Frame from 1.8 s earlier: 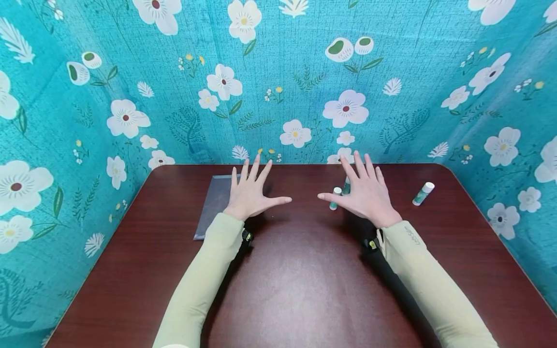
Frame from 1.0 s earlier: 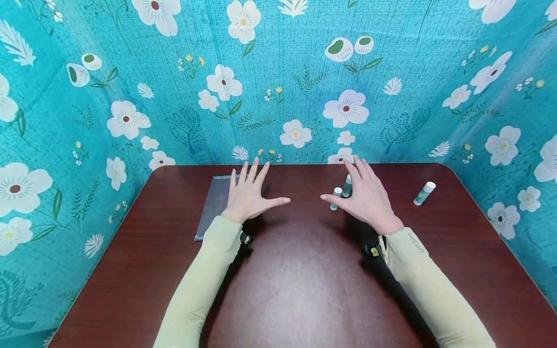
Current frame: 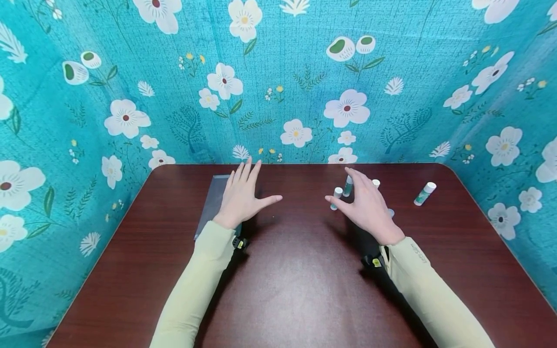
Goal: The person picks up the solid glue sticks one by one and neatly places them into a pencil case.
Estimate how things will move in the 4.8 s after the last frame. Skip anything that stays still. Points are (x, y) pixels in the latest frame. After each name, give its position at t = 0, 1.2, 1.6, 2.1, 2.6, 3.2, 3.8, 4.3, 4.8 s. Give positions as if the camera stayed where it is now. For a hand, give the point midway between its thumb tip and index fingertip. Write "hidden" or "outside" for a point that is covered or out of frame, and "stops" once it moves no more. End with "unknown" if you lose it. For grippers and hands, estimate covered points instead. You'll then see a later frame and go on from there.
gray mesh zipper pencil case: (218, 203) (218, 203) (218, 203) (222, 201) (226, 200) (246, 197) (254, 199) stops
left hand: (273, 179) (251, 194) (244, 198) (242, 204) (242, 201) (253, 198) (260, 198) (263, 201) (265, 200)
right hand: (342, 183) (341, 194) (340, 195) (340, 195) (341, 195) (340, 195) stops

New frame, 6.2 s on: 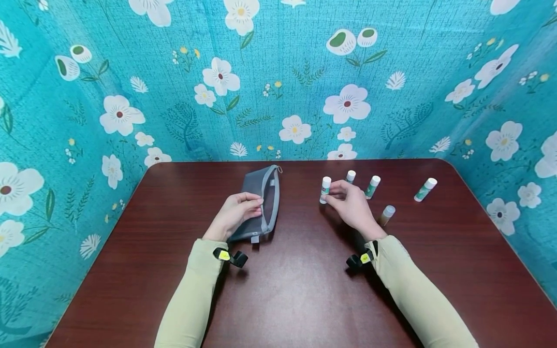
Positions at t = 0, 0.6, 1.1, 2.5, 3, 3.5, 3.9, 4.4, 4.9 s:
white and green glue stick: (325, 190) (316, 184) (307, 179) (288, 185) (282, 193) (283, 199) (280, 202) hidden hidden
right hand: (331, 193) (321, 187) (312, 181) (293, 186) (286, 192) (287, 198) (285, 200) (285, 192) (290, 187)

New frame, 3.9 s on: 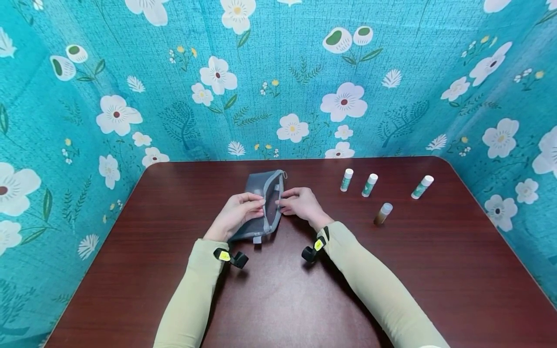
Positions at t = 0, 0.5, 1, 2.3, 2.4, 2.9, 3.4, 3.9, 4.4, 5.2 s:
right hand: (283, 198) (283, 191) (288, 185) (310, 175) (313, 174) (331, 170) (354, 172) (375, 176) (386, 184) (383, 202)

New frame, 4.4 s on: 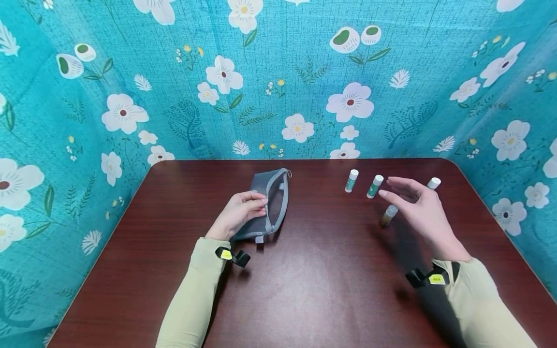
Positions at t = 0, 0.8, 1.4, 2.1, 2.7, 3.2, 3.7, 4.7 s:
amber glue stick with translucent cap: (388, 216) (388, 216) (388, 216) (388, 213) (384, 212) (383, 208) (377, 202) (361, 186)
right hand: (392, 186) (389, 204) (386, 213) (389, 218) (387, 217) (386, 214) (380, 209) (363, 193)

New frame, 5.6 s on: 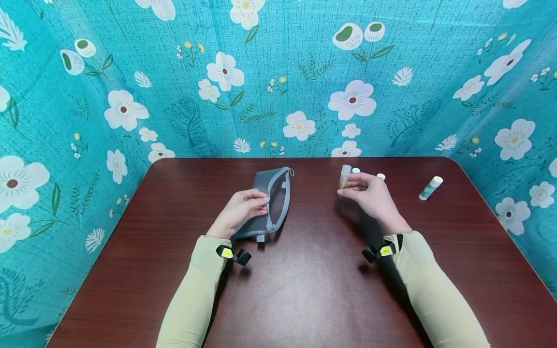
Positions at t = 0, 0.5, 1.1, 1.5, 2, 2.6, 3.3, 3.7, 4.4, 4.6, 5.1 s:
amber glue stick with translucent cap: (344, 178) (332, 176) (318, 180) (310, 181) (299, 189) (291, 195) (285, 196) hidden hidden hidden hidden
right hand: (346, 185) (334, 183) (321, 186) (313, 188) (302, 194) (295, 198) (291, 199) (290, 198) (293, 193) (295, 193) (303, 191)

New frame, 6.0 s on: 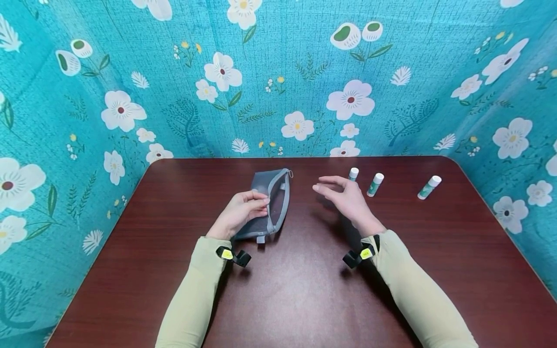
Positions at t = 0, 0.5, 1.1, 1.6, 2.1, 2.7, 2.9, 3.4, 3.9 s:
right hand: (323, 183) (335, 178) (353, 168) (370, 165) (384, 164) (395, 167) (394, 169) (389, 176) (384, 181)

